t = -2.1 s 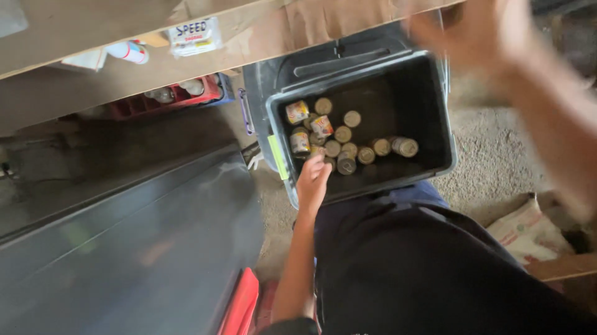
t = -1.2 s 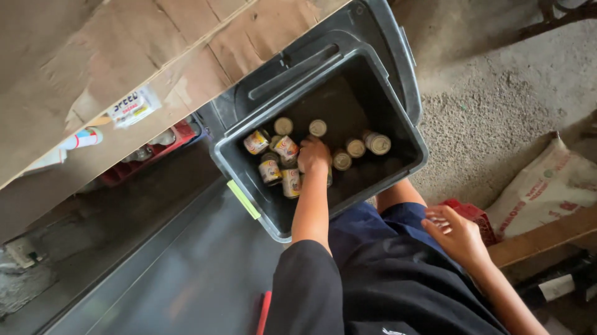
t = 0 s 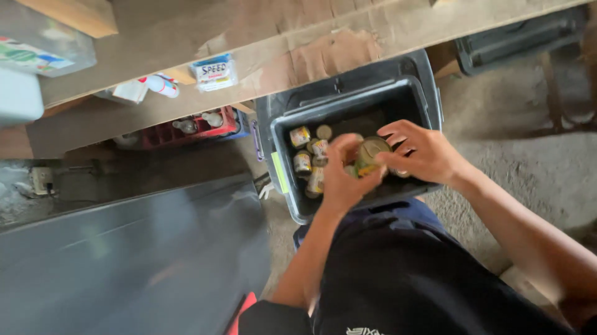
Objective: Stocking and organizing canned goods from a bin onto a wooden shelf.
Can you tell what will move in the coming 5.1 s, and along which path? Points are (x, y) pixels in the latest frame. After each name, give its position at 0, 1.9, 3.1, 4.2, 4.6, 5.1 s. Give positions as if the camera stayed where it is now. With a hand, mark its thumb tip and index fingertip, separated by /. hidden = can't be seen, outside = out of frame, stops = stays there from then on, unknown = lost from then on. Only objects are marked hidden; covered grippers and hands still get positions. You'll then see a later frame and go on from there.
left hand: (380, 171)/(352, 137) (315, 180)/(306, 169) (354, 155)/(352, 140) (320, 149)/(312, 141) (314, 149)/(303, 141) (316, 153)/(313, 151)
right hand: (383, 157)/(383, 136) (365, 54)/(370, 56) (415, 217)/(417, 215) (408, 207)/(410, 204) (412, 215)/(413, 212) (415, 223)/(418, 219)

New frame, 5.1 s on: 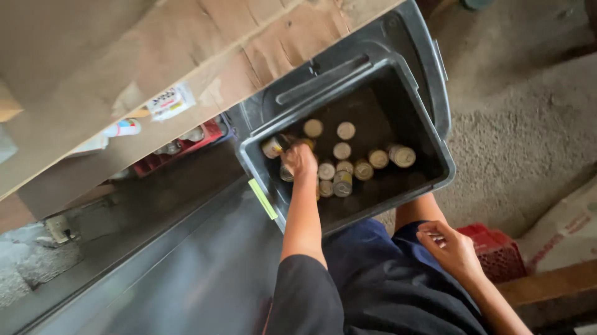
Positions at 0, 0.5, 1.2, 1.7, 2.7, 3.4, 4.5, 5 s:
green and yellow can: hidden (318, 156) (312, 212) (269, 97) outside outside hidden hidden
left hand: (305, 150)/(301, 147) (320, 168)/(302, 149) (326, 256)/(245, 228) (277, 256)/(233, 233) (263, 248)/(244, 237) (186, 124)/(181, 90) unknown
right hand: (422, 234)/(425, 226) (409, 211)/(411, 202) (296, 279)/(275, 218) (255, 147)/(236, 89) outside outside (399, 217)/(402, 208) (400, 223)/(405, 216)

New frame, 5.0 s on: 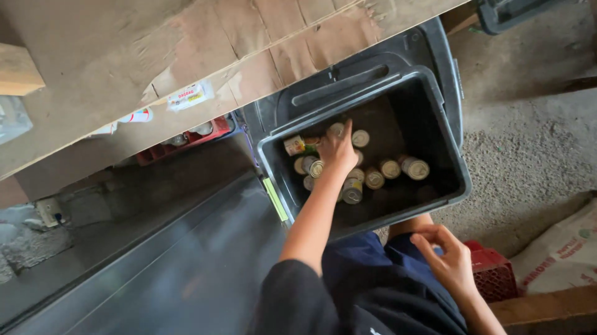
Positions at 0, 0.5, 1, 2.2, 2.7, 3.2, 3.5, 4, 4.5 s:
yellow pull-tab can: (336, 130) (337, 148) (339, 180) hidden hidden hidden hidden hidden hidden
left hand: (356, 151)/(348, 118) (335, 138)/(333, 129) (346, 205)/(313, 164) (275, 267)/(255, 262) (274, 261)/(256, 256) (289, 201)/(283, 192) (323, 153)/(322, 146) (333, 151)/(332, 153) (335, 146)/(336, 144)
right hand: (417, 239)/(420, 232) (427, 257)/(429, 249) (404, 208)/(403, 193) unknown

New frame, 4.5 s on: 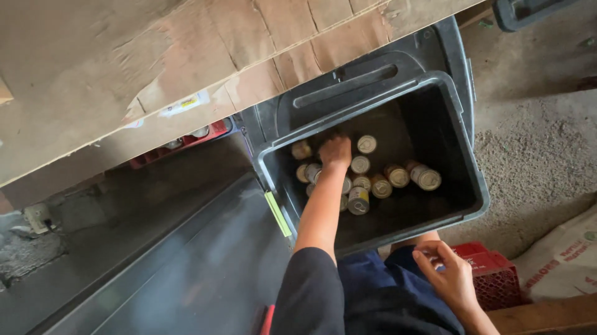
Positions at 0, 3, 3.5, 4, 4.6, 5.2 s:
gold-topped can with white and yellow label: (313, 172) (313, 172) (319, 175) (335, 149) (327, 150) (327, 150)
left hand: (342, 146)/(342, 143) (277, 222)/(278, 209) (321, 191)/(321, 164) (343, 161)/(339, 141) (332, 165)/(321, 151) (328, 201)/(311, 193)
right hand: (417, 254)/(421, 249) (279, 136)/(287, 114) (414, 250)/(421, 235) (425, 255)/(430, 247) (426, 255)/(430, 249) (407, 248)/(411, 237)

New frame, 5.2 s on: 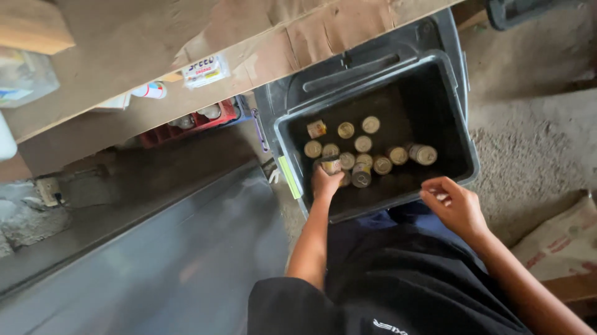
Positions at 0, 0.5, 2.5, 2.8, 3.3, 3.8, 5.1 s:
can with white and yellow label: (330, 167) (354, 170) hidden hidden hidden hidden hidden
green and white can: (313, 149) (313, 149) (313, 149) (314, 147) (316, 144) (318, 140) (310, 61)
left hand: (343, 171)/(327, 166) (364, 180)/(355, 153) (297, 166)/(294, 158) (319, 144)/(317, 129) (317, 141)/(315, 139) (316, 152)/(319, 130) (304, 198)/(278, 174)
right hand: (424, 194)/(427, 185) (358, 175)/(349, 145) unknown

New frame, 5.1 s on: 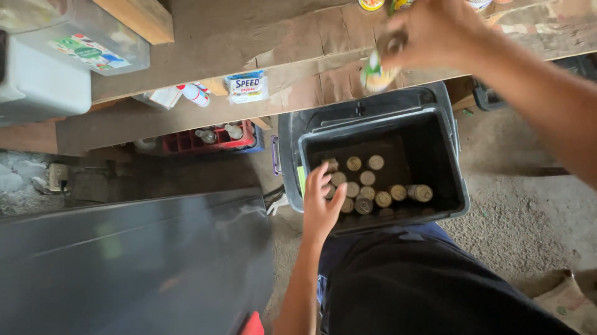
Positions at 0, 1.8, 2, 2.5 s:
left hand: (345, 186)/(326, 163) (333, 193)/(323, 180) (344, 182)/(341, 173) (339, 188)/(340, 171)
right hand: (384, 66)/(391, 47) (398, 72)/(405, 60) (414, 162)/(423, 149) (427, 230)/(433, 220)

